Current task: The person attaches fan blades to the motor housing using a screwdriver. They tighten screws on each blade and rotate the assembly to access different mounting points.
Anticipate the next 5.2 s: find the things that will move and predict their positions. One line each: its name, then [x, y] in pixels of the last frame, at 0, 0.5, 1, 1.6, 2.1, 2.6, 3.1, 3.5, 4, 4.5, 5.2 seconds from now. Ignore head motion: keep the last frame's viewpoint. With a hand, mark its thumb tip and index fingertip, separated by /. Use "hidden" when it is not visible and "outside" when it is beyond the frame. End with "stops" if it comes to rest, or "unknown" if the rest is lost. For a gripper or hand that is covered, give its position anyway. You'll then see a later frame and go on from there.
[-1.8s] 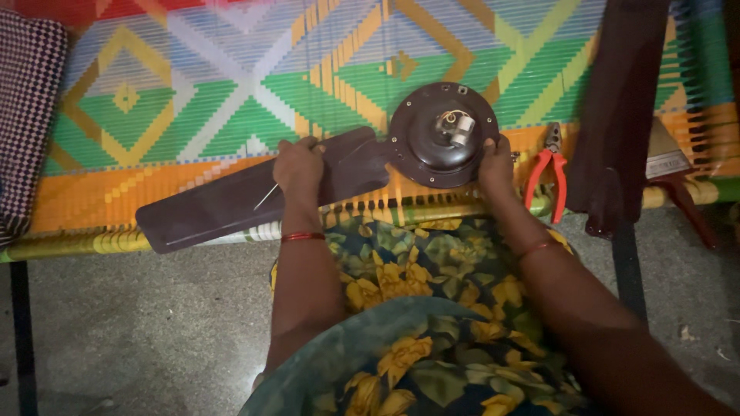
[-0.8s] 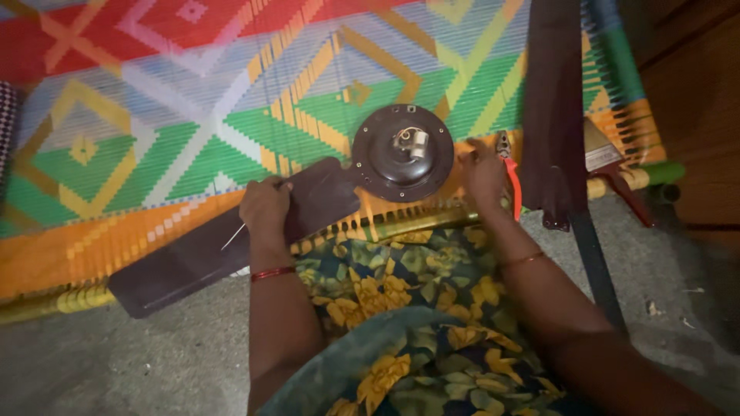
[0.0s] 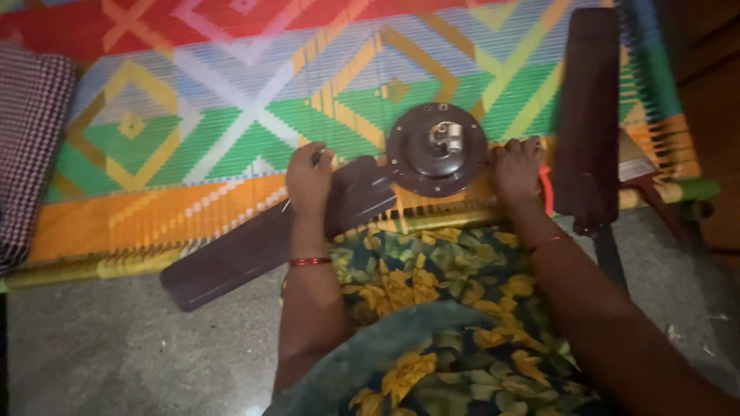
black-handled screwdriver: [301, 183] [317, 149] [423, 185] [381, 195] [354, 199] [354, 190] [355, 185] [354, 188] [351, 191] [364, 152] [366, 149]
left hand: [330, 152]/[320, 146] [332, 134]/[335, 131] [435, 189]/[432, 172] [402, 186]/[401, 179] [394, 173]/[398, 170] [395, 171]/[397, 170] [394, 171]/[398, 170] [393, 173]/[397, 170] [394, 165]/[393, 149] [348, 127]/[352, 129] [347, 127]/[352, 134]
right hand: [491, 159]/[496, 155] [499, 153]/[501, 153] [446, 188]/[449, 181] [438, 197]/[438, 193] [449, 187]/[450, 186] stops

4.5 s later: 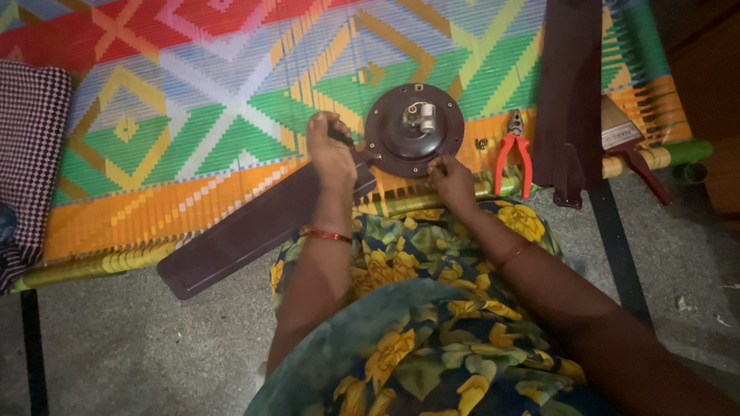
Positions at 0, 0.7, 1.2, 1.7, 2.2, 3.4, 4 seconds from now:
black-handled screwdriver: [342, 139] [344, 136] [346, 137] [346, 136] [347, 136] [358, 140] [360, 144]
left hand: [324, 116]/[329, 117] [324, 116]/[330, 122] [325, 114]/[332, 121] [323, 113]/[332, 121] [330, 113]/[335, 121] [369, 139]/[360, 113] [351, 137]/[363, 131]

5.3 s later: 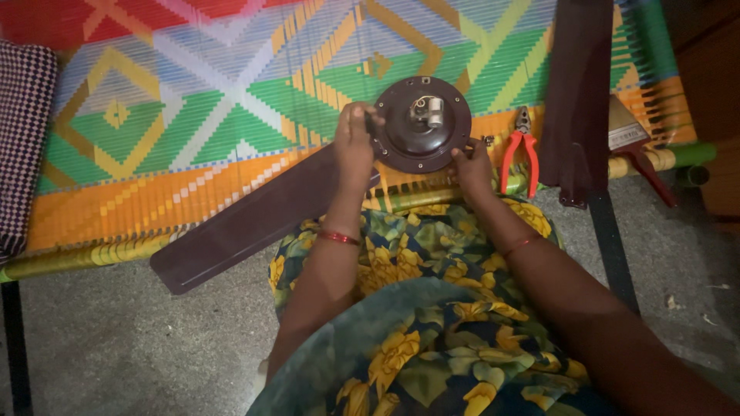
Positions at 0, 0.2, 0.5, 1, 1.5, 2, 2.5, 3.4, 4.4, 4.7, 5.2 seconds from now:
left hand: [358, 109]/[374, 113] [364, 108]/[379, 114] [382, 117]/[366, 111] [367, 128]/[362, 106] [386, 126]/[386, 105] [388, 123]/[387, 108] [371, 122]/[377, 108] [371, 128]/[375, 115] [379, 128]/[378, 112] [368, 126]/[373, 111] [374, 127]/[378, 112]

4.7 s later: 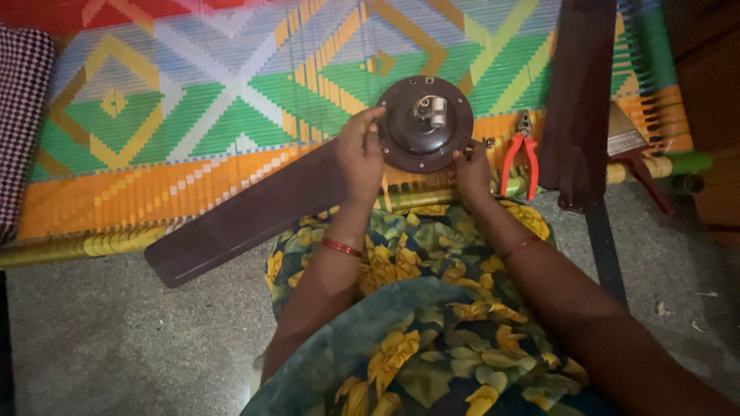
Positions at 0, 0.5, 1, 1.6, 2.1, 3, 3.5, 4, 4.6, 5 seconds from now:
black-handled screwdriver: [372, 133] [377, 132] [371, 132] [378, 127] [372, 127] [378, 131] [378, 127] [373, 130] [389, 126] [378, 127]
left hand: [375, 122]/[381, 107] [381, 123]/[386, 109] [375, 121]/[381, 107] [388, 121]/[393, 110] [379, 119]/[382, 108] [400, 122]/[400, 113] [395, 124]/[390, 115] [390, 125]/[394, 116] [386, 108]/[395, 111] [375, 103]/[375, 122]

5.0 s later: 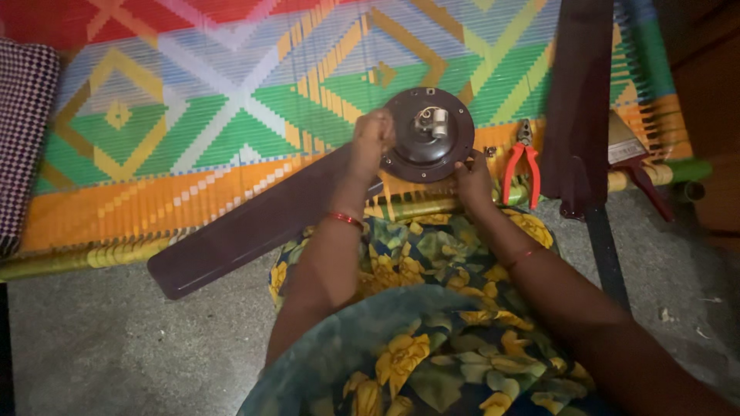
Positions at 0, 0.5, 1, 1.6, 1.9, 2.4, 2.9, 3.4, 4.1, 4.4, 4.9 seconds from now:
black-handled screwdriver: [383, 139] [393, 143] [377, 142] [377, 138] [380, 139] [383, 129] [377, 142] [371, 139] [379, 123] [394, 121] [378, 141]
left hand: [380, 116]/[380, 134] [402, 129]/[409, 128] [362, 117]/[372, 145] [360, 127]/[372, 128] [366, 117]/[382, 141] [376, 102]/[383, 110] [367, 117]/[374, 138] [348, 114]/[361, 117] [374, 102]/[383, 114] [404, 108]/[401, 105] [394, 132]/[387, 126]

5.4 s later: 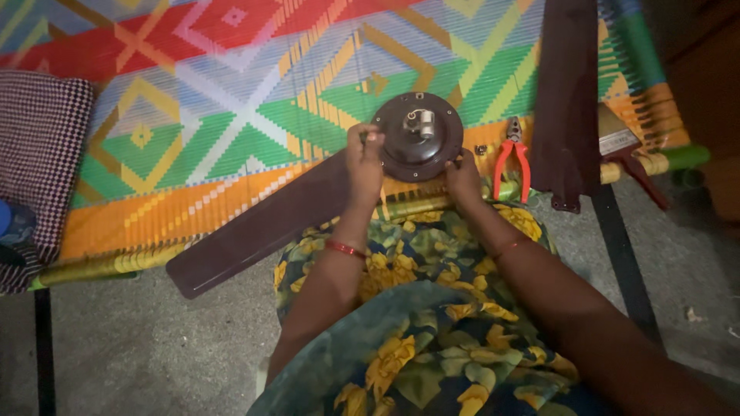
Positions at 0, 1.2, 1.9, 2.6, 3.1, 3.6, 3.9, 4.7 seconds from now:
dark brown fan blade: [269, 223] [269, 223] [269, 223] [269, 223] [269, 223] [279, 214] [282, 217] [299, 268]
black-handled screwdriver: [368, 139] [373, 142] [377, 187] [460, 190] [516, 187] [505, 193] [499, 195] [506, 192]
left hand: [377, 134]/[374, 130] [372, 121]/[374, 142] [349, 162]/[361, 165] [426, 199]/[426, 185] [321, 176]/[312, 167] [291, 194]/[266, 183] [284, 193]/[272, 190] [305, 209]/[287, 216]
right hand: [448, 161]/[459, 148] [452, 166]/[460, 154] [429, 196]/[427, 174] [456, 214]/[454, 200] [512, 184]/[503, 181] [504, 185]/[495, 191] [496, 190]/[489, 194] [498, 190]/[493, 193]

